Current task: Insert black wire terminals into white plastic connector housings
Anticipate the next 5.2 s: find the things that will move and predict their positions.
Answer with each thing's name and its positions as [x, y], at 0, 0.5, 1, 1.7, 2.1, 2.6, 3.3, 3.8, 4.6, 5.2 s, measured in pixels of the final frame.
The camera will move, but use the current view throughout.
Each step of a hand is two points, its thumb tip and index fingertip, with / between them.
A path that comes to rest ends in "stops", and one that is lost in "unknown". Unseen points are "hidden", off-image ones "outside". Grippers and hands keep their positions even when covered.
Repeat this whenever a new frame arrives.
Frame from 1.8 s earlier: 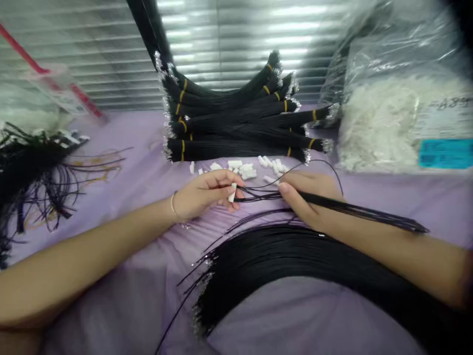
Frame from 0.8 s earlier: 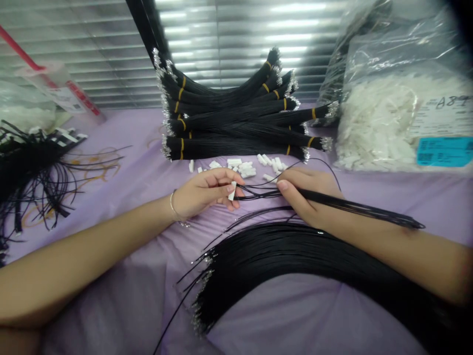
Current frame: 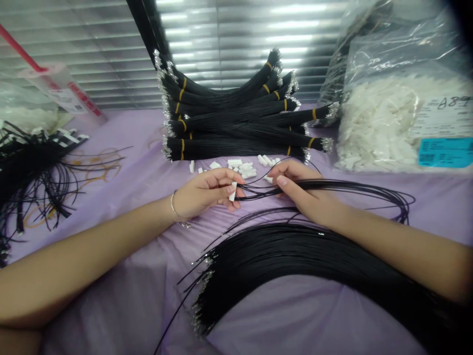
black wire harness with white connector: [310, 184] [311, 189] [311, 188] [311, 187] [312, 186] [312, 182] [312, 174] [318, 202] [317, 209] [316, 212]
left hand: [239, 191]/[244, 184] [241, 195]/[250, 185] [242, 197]/[246, 193] [242, 197]/[248, 194] [243, 198]/[246, 199] [243, 197]/[245, 198] [244, 203]/[244, 205] [243, 210]/[244, 210] stops
right hand: [276, 180]/[271, 181] [268, 199]/[258, 189] [266, 198]/[260, 194] [266, 200]/[258, 201] [268, 196]/[260, 202] [289, 190]/[277, 203] [288, 174]/[301, 206] [269, 213]/[295, 217] [268, 225]/[298, 219] [268, 225]/[296, 222]

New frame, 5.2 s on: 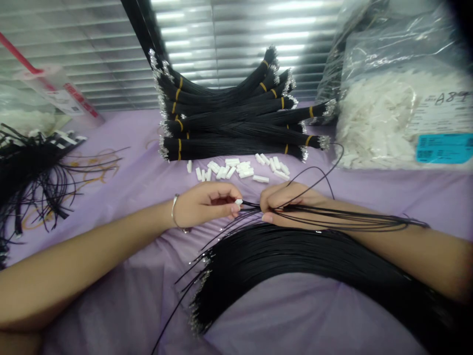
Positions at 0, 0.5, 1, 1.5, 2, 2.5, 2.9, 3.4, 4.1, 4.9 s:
black wire harness with white connector: [312, 210] [311, 211] [311, 207] [310, 203] [308, 203] [309, 202] [308, 213] [309, 198] [309, 181] [309, 188]
left hand: [240, 211]/[240, 209] [241, 207]/[240, 206] [241, 205]/[241, 205] [240, 210]/[241, 212] [240, 202]/[241, 203] [240, 201]/[246, 201] [240, 204]/[244, 206] [239, 205]/[243, 208] [240, 202]/[244, 205] [241, 203]/[241, 215]
right hand: [265, 223]/[293, 221] [264, 222]/[287, 221] [262, 211]/[276, 215] [261, 207]/[253, 208] [265, 214]/[245, 195] [262, 205]/[250, 168] [262, 210]/[243, 193] [268, 208]/[255, 208] [278, 190]/[275, 207] [270, 194]/[284, 211]

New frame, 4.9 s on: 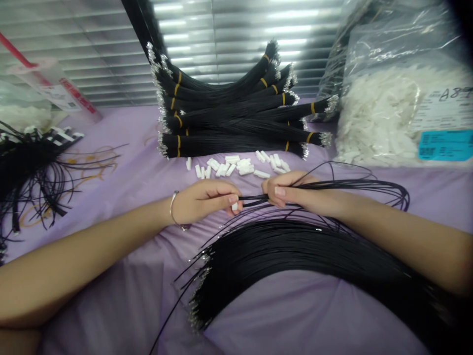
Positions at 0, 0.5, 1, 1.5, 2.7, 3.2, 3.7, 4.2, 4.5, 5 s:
black wire harness with white connector: [310, 185] [308, 177] [307, 171] [305, 170] [303, 169] [303, 171] [302, 171] [301, 168] stops
left hand: [241, 200]/[241, 212] [237, 190]/[245, 195] [236, 185]/[241, 191] [236, 185]/[242, 195] [228, 168]/[216, 200] [238, 184]/[213, 205] [237, 187]/[220, 206] [235, 182]/[232, 203] [232, 182]/[240, 198] [231, 190]/[248, 191]
right hand: [270, 191]/[284, 209] [275, 182]/[275, 201] [278, 173]/[282, 195] [281, 170]/[284, 191] [282, 170]/[280, 189] [278, 175]/[279, 191] [277, 174]/[279, 189] [278, 172]/[277, 184] stops

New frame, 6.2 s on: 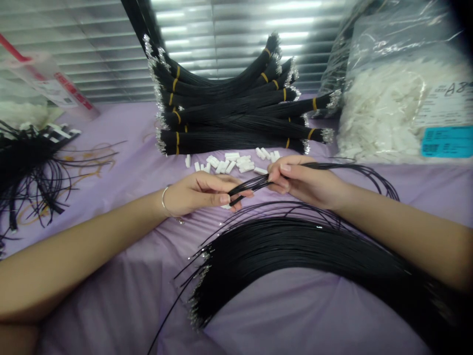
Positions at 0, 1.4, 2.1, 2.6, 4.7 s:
black wire harness with white connector: [303, 165] [299, 166] [290, 166] [296, 164] hidden
left hand: [233, 201]/[253, 196] [237, 200]/[246, 199] [221, 205]/[232, 214] [211, 216]/[212, 231] [177, 157]/[180, 150]
right hand: [280, 168]/[272, 180] [275, 173]/[266, 175] [282, 154]/[278, 161] [293, 137]/[287, 152] [257, 220]/[247, 213]

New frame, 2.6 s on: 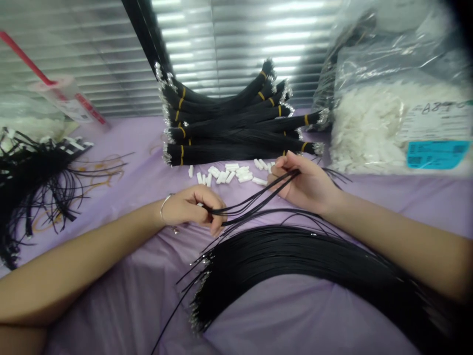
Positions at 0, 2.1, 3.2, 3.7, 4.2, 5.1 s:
white plastic connector housing: hidden hidden [216, 179] [216, 179] [221, 179] [213, 217]
black wire with metal terminal: hidden hidden hidden hidden [245, 230] [255, 217]
left hand: [212, 223]/[213, 237] [182, 169]/[184, 162] [212, 184]/[222, 175] [213, 183]/[220, 178] [221, 183]/[224, 180] [217, 218]/[219, 207]
right hand: [286, 151]/[281, 165] [255, 227]/[245, 221] [233, 245]/[230, 251] [230, 243]/[229, 251] [228, 238]/[231, 245] [237, 220]/[246, 230]

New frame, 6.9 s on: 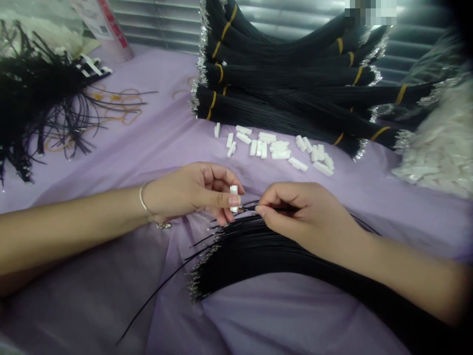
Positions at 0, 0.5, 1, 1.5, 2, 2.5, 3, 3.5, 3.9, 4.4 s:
white plastic connector housing: [234, 198] [234, 201] [234, 201] [234, 200] [234, 201] [237, 202] [235, 189] [234, 187] [235, 190] [238, 200]
black wire with metal terminal: [285, 209] [282, 211] [280, 209] [279, 207] [279, 208] [275, 208] [285, 204] [295, 198] [256, 197] [256, 208]
long black wire with metal terminal: [183, 263] [183, 263] [183, 263] [183, 263] [183, 263] [183, 263] [183, 263] [226, 220] [255, 190] [250, 192]
left hand: [246, 205]/[239, 196] [244, 206]/[238, 198] [243, 206]/[237, 198] [242, 204]/[236, 198] [244, 206]/[238, 200] [249, 206]/[241, 199] [243, 191]/[241, 185] [243, 190]/[240, 186] [243, 195]/[244, 193] [243, 205]/[247, 201]
right hand: [261, 209]/[266, 223] [259, 212]/[261, 224] [256, 211]/[259, 225] [257, 209]/[259, 223] [254, 210]/[254, 224] [252, 207]/[257, 223] [229, 247]/[224, 242] [133, 316]/[135, 311] [262, 191]/[261, 198] [254, 192]/[255, 200]

